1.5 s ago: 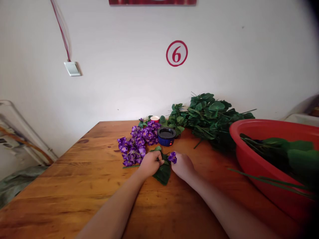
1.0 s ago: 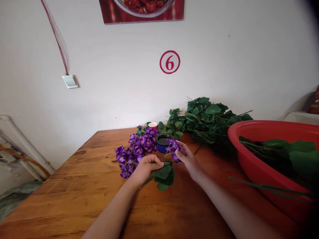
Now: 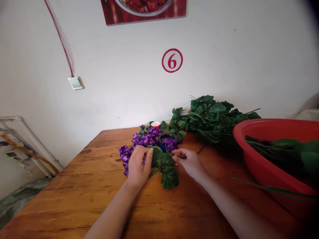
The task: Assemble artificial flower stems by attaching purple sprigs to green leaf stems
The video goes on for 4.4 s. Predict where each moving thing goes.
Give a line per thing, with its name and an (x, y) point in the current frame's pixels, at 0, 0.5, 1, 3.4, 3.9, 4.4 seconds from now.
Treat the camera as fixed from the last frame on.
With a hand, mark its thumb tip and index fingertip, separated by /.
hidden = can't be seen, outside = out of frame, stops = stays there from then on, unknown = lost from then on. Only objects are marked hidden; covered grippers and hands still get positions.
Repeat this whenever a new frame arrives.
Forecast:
green leaf stem with purple blossoms: (163, 167) (163, 183) (163, 185) (158, 190) stops
purple flower sprig: (131, 168) (131, 168) (131, 168) (160, 169) (163, 167) (158, 165)
left hand: (152, 151)/(153, 154) (163, 162)/(163, 168) (160, 164)/(163, 165) (168, 170)/(171, 169) (163, 171)/(166, 173) (161, 170)/(163, 172)
right hand: (173, 157)/(172, 153) (169, 166)/(169, 167) (169, 167)/(168, 164) (166, 161)/(168, 164) (168, 157)/(166, 158) (160, 170)/(155, 158)

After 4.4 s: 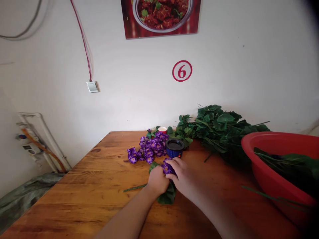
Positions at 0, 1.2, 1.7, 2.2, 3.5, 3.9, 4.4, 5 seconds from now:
purple flower sprig: (168, 168) (175, 139) (174, 139) (174, 137) (185, 162) stops
left hand: (169, 173)/(171, 176) (173, 174)/(170, 177) (173, 174)/(170, 177) (173, 173)/(170, 177) (176, 174)/(173, 177) stops
right hand: (169, 173)/(165, 161) (176, 138)/(175, 140) (175, 138)/(175, 140) (175, 135)/(174, 138) (188, 159)/(187, 159) stops

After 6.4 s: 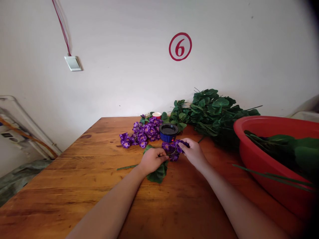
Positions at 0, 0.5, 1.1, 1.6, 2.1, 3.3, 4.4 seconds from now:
purple flower sprig: (176, 147) (178, 151) (181, 154) (180, 150) (179, 150) (177, 150) (174, 152)
right hand: (179, 143)/(179, 143) (176, 155)/(176, 146) (177, 155)/(174, 148) (173, 155)/(174, 153) (177, 159)/(176, 158) (172, 154)/(174, 155) (174, 159)/(173, 162)

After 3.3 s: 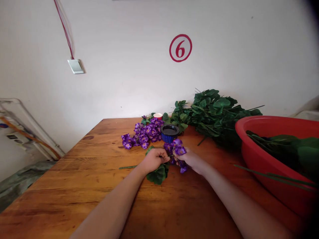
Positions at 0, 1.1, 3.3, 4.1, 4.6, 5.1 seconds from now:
right hand: (173, 154)/(176, 156) (175, 159)/(175, 162) unknown

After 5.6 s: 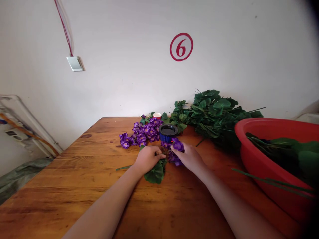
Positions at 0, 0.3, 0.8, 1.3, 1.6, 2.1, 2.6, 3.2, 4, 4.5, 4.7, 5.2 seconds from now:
green leaf stem with purple blossoms: (155, 170) (154, 168) (154, 172) (154, 169) (153, 172) (153, 177) (153, 172) (153, 173) (153, 171) stops
purple flower sprig: hidden hidden hidden hidden hidden hidden (135, 139) (155, 155) (158, 153) (163, 147) (172, 137) (168, 124)
left hand: (165, 156)/(161, 158) (163, 151)/(160, 153) (164, 158)/(161, 160) (157, 158)/(160, 159) (157, 162)/(163, 158) (165, 145)/(167, 149) (161, 162)/(163, 161) (168, 165)/(168, 159) (160, 155)/(163, 158) (164, 156)/(161, 153) stops
right hand: (173, 147)/(176, 147) (171, 153)/(172, 150) (171, 159)/(171, 161) (175, 155)/(176, 161) (176, 151)/(177, 158) (126, 156)/(130, 153) (146, 136)/(144, 137) (164, 148)/(166, 153) (154, 159)/(154, 144) (165, 145)/(163, 145) (175, 136)/(172, 139) (174, 124)/(170, 126)

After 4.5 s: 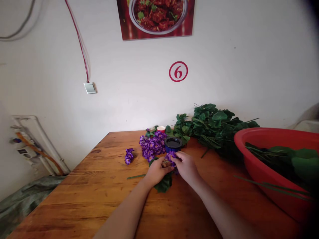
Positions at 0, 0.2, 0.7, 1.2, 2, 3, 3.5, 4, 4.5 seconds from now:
purple flower sprig: (171, 158) (179, 149) (174, 136) (175, 136) (180, 160) stops
left hand: (173, 168)/(170, 165) (173, 168)/(170, 165) (171, 169)/(170, 165) (171, 169)/(170, 166) (168, 171)/(167, 170) stops
right hand: (173, 156)/(171, 156) (181, 147)/(179, 150) (180, 136)/(175, 138) (181, 136)/(176, 138) (183, 159)/(181, 161) (183, 160)/(180, 162) (183, 161)/(180, 161) (183, 160)/(180, 161) (180, 161)/(178, 161)

